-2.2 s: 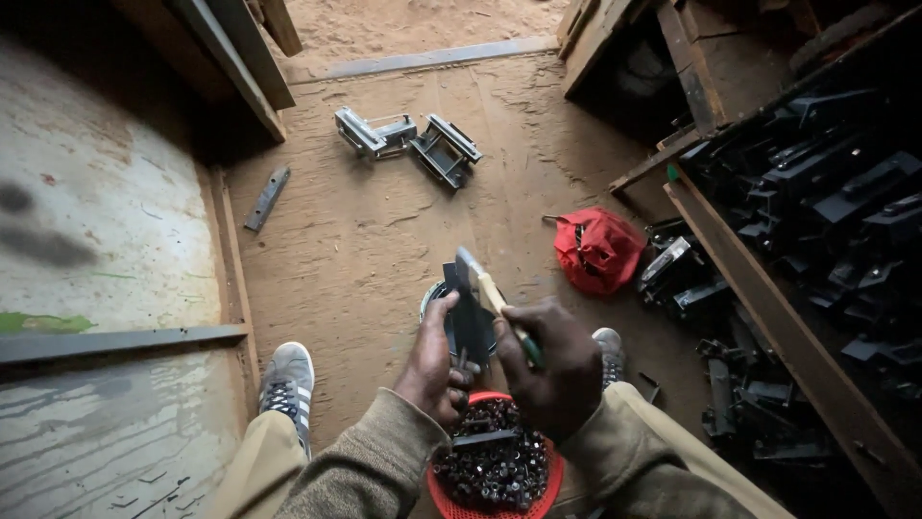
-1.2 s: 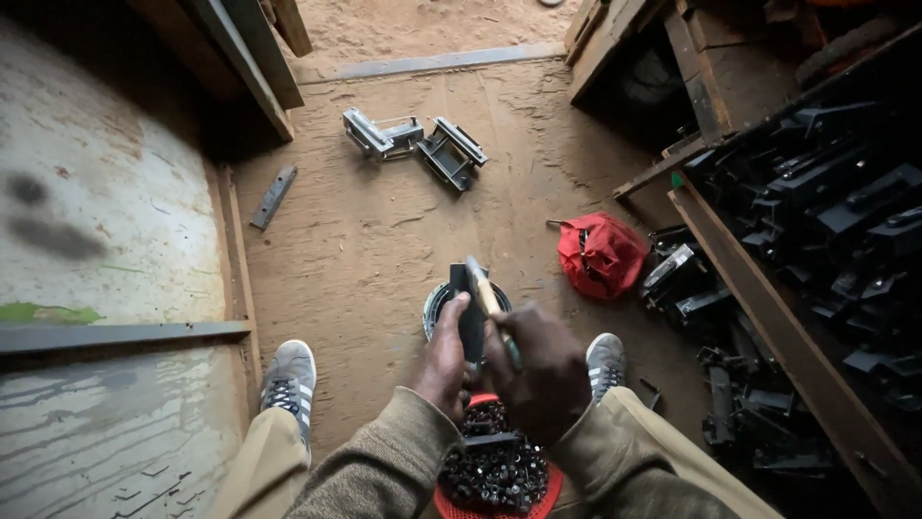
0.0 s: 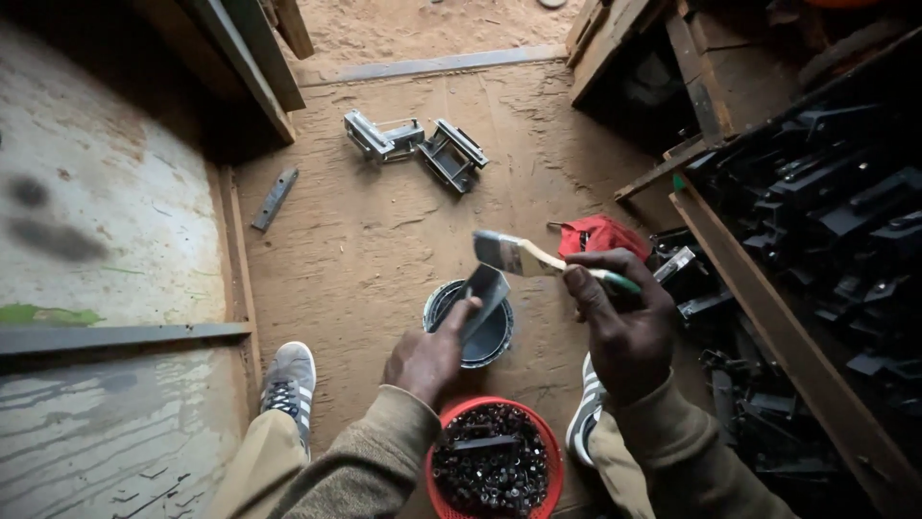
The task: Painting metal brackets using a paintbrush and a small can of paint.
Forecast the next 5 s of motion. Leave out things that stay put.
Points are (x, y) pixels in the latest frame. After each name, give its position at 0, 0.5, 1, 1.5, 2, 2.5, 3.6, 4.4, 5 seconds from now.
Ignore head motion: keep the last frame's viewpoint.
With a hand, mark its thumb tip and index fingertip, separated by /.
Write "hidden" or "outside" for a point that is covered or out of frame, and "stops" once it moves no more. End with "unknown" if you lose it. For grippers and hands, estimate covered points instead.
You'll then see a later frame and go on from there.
wooden paintbrush with green handle tip: (542, 261) (500, 308) (504, 310) (536, 302) (579, 275) (505, 304) (492, 318) (500, 364) (585, 325)
grey angle bracket with bolts: (480, 301) (452, 318) (447, 319) (443, 320) (452, 306) (436, 303) (400, 310) (414, 306) (414, 315)
left hand: (501, 298)/(451, 346) (498, 329)/(415, 320) (493, 319)/(419, 329) (485, 334)/(412, 336) (475, 324)/(408, 335) (449, 359)/(386, 305) (412, 368)/(345, 318) (426, 363)/(361, 301) (433, 363)/(360, 297)
right hand: (569, 266)/(570, 258) (515, 315)/(511, 304) (516, 318)/(518, 310) (547, 286)/(547, 289) (600, 257)/(596, 259) (514, 298)/(514, 303) (503, 322)/(499, 321) (490, 363)/(492, 355) (637, 303)/(633, 321)

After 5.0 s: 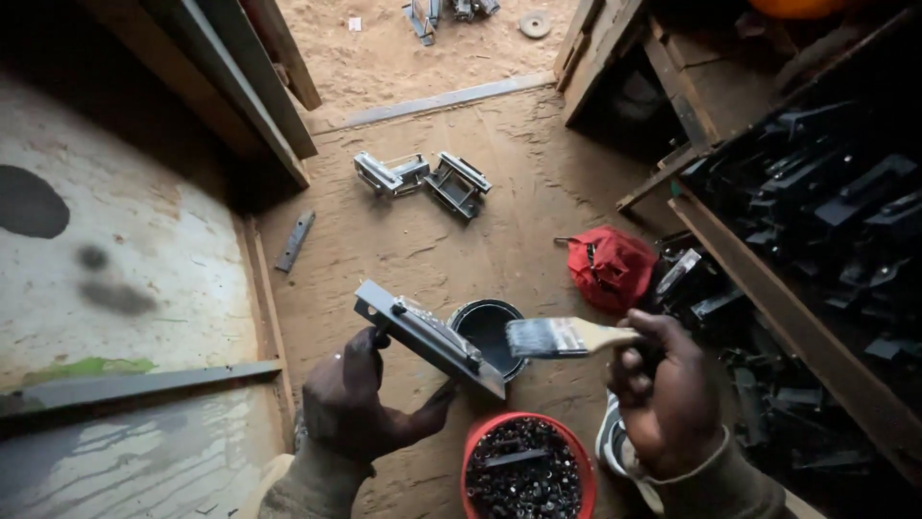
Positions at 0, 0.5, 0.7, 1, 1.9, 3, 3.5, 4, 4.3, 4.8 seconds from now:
wooden paintbrush with green handle tip: (591, 336) (585, 336) (589, 359) (610, 357) (601, 372) (601, 377) (594, 369) (615, 349) (581, 334) (505, 357)
grey angle bracket with bolts: (431, 340) (438, 341) (437, 340) (437, 346) (437, 346) (439, 353) (429, 352) (423, 381) (431, 394) (450, 381)
left hand: (452, 384)/(380, 328) (464, 391)/(399, 329) (472, 397)/(400, 333) (466, 391)/(394, 336) (468, 394)/(393, 341) (469, 391)/(396, 340) (461, 394)/(389, 360) (449, 416)/(384, 381) (439, 413)/(385, 354) (482, 411)/(423, 374)
right hand: (637, 311)/(635, 328) (634, 305)/(627, 325) (639, 321)/(649, 344) (650, 316)/(655, 344) (647, 331)/(645, 348) (660, 398)/(656, 391) (644, 368)/(637, 376) (652, 312)/(650, 341) (613, 304)/(610, 328) (519, 357)/(522, 368)

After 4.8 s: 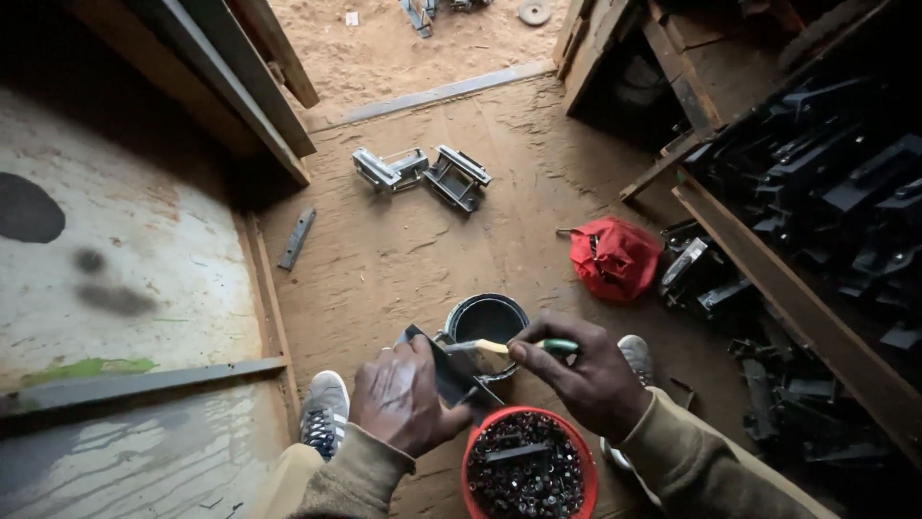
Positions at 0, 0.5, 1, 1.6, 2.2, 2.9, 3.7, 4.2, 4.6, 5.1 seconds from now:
wooden paintbrush with green handle tip: (497, 349) (511, 358) (504, 353) (515, 330) (510, 337) (479, 330) (487, 321) (485, 326) (501, 318) (491, 305)
grey angle bracket with bolts: (448, 373) (447, 371) (442, 346) (434, 339) (440, 348) (431, 351) (441, 355) (463, 331) (475, 328) (480, 326)
left hand: (481, 403)/(422, 366) (467, 374)/(404, 382) (460, 346)/(405, 383) (452, 339)/(394, 367) (455, 352)/(398, 369) (464, 357)/(404, 362) (450, 351)/(403, 381) (447, 305)/(468, 377) (455, 303)/(494, 358) (463, 303)/(497, 359)
right hand: (511, 348)/(515, 359) (524, 344)/(539, 361) (530, 326)/(533, 346) (552, 300)/(551, 317) (544, 309)/(554, 335) (519, 331)/(515, 328) (546, 312)/(549, 319) (525, 327)/(534, 335) (518, 326)/(524, 330) (510, 322)/(518, 317)

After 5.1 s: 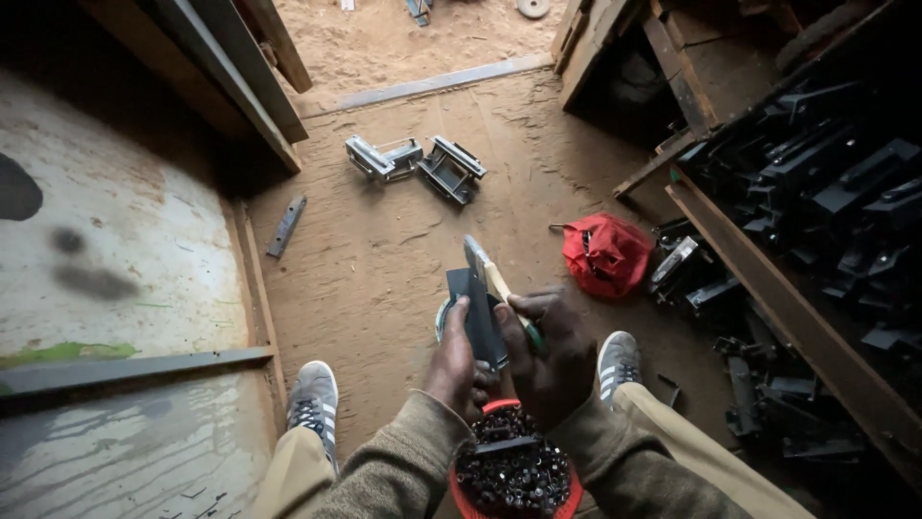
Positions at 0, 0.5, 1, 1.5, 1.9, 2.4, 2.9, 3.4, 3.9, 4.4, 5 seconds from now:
wooden paintbrush with green handle tip: (498, 285) (483, 311) (488, 344) (494, 306) (495, 325) (529, 288) (510, 321) stops
grey angle bracket with bolts: (474, 317) (464, 300) (459, 300) (460, 296) (462, 303) (436, 289) (450, 294) (450, 294) (452, 296) (446, 294) (482, 305)
flat metal plate with two bolts: (504, 444) (504, 444) (504, 444) (504, 444) (504, 444) (504, 444) (504, 444) (504, 444) (492, 446) (550, 354) (557, 331)
left hand: (458, 293)/(490, 350) (451, 282)/(479, 333) (443, 277)/(469, 333) (441, 276)/(472, 328) (462, 281)/(481, 336) (433, 276)/(454, 341) (458, 281)/(464, 349) (455, 276)/(466, 349) (444, 282)/(467, 343) (435, 268)/(460, 335) (452, 283)/(483, 357)
right hand: (506, 312)/(514, 307) (489, 327)/(497, 332) (484, 358)/(509, 366) (492, 321)/(500, 321) (491, 327)/(502, 333) (537, 313)/(543, 299) (518, 336)/(536, 339) (544, 336)/(556, 342) (506, 461)/(495, 427) (565, 341)/(561, 324) (557, 312)/(548, 297)

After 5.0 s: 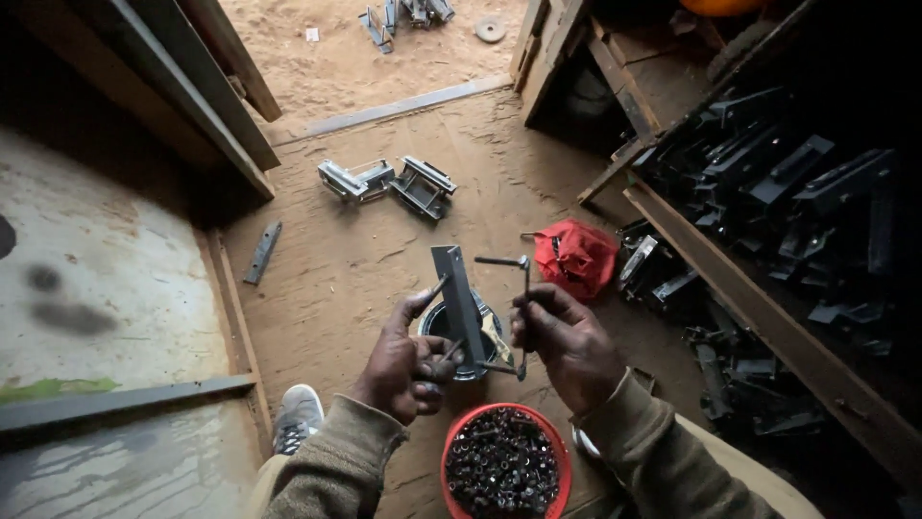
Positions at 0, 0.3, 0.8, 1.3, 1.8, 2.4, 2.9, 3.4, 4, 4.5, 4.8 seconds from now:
grey angle bracket with bolts: (460, 308) (468, 312) (463, 315) (465, 320) (458, 320) (464, 315) (460, 318) (474, 323) (479, 334) (499, 324) (569, 264)
flat metal plate with two bolts: (524, 317) (522, 322) (516, 324) (505, 325) (492, 321) (501, 313) (490, 315) (507, 327) (512, 337) (544, 314) (625, 262)
left hand: (430, 290)/(464, 358) (441, 294)/(472, 366) (440, 293)/(466, 368) (448, 299)/(467, 374) (436, 296)/(456, 374) (432, 301)/(465, 366) (435, 300)/(462, 365) (447, 308)/(467, 376) (444, 309)/(460, 388) (402, 285)/(430, 381) (404, 287)/(429, 351)
right hand: (530, 309)/(521, 296) (526, 311)/(510, 300) (523, 315)/(509, 305) (506, 315)/(507, 312) (491, 331)/(491, 315) (504, 322)/(494, 307) (492, 336)/(497, 309) (493, 347)/(505, 294) (493, 359)/(482, 333) (517, 329)/(502, 320) (594, 270)/(580, 271)

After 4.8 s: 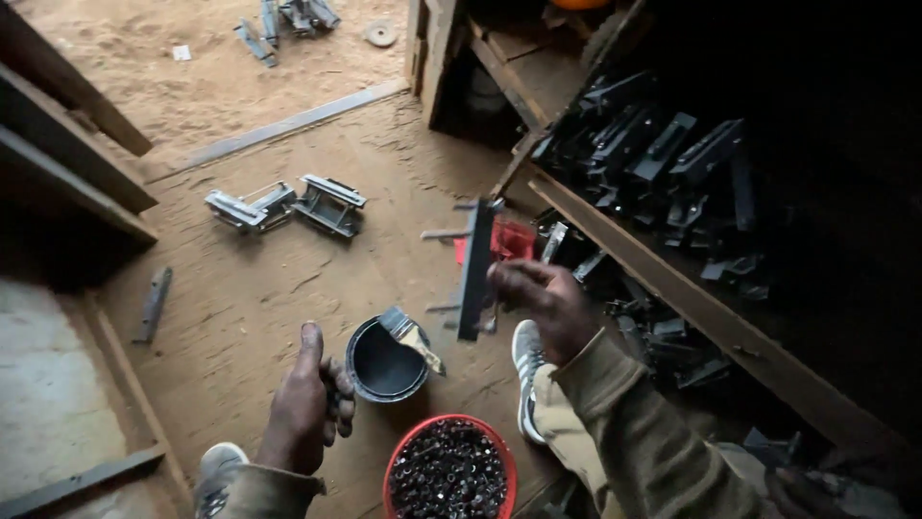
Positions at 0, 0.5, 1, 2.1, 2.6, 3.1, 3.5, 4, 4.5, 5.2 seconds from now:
grey angle bracket with bolts: (473, 270) (705, 180) (665, 106) hidden hidden hidden hidden hidden hidden hidden
flat metal plate with two bolts: (494, 274) (724, 193) hidden hidden hidden hidden hidden hidden hidden hidden
dark metal bracket assembly: (330, 206) (330, 206) (330, 206) (330, 206) (330, 206) (332, 230) (327, 232) (352, 298) stops
interlocked pair of silver brackets: (249, 209) (249, 209) (249, 209) (249, 209) (249, 209) (249, 209) (249, 209) (249, 209) (249, 209) (306, 324)
left hand: (305, 322)/(343, 385) (406, 345)/(418, 394) (441, 354)/(428, 397) (422, 423)/(429, 373) (347, 311)/(328, 290) (320, 260)/(308, 255) (332, 252)/(322, 258) (261, 241)/(241, 260) (243, 202)/(225, 211) (338, 346)/(305, 343)
right hand: (495, 272)/(486, 273) (726, 179)/(717, 186) (683, 87)/(678, 91) (469, 260)/(471, 259) (348, 238)/(357, 231) (347, 233)/(351, 213) (342, 244)/(351, 231) (380, 306)/(380, 293) (374, 309)/(373, 297) (373, 311)/(370, 295)

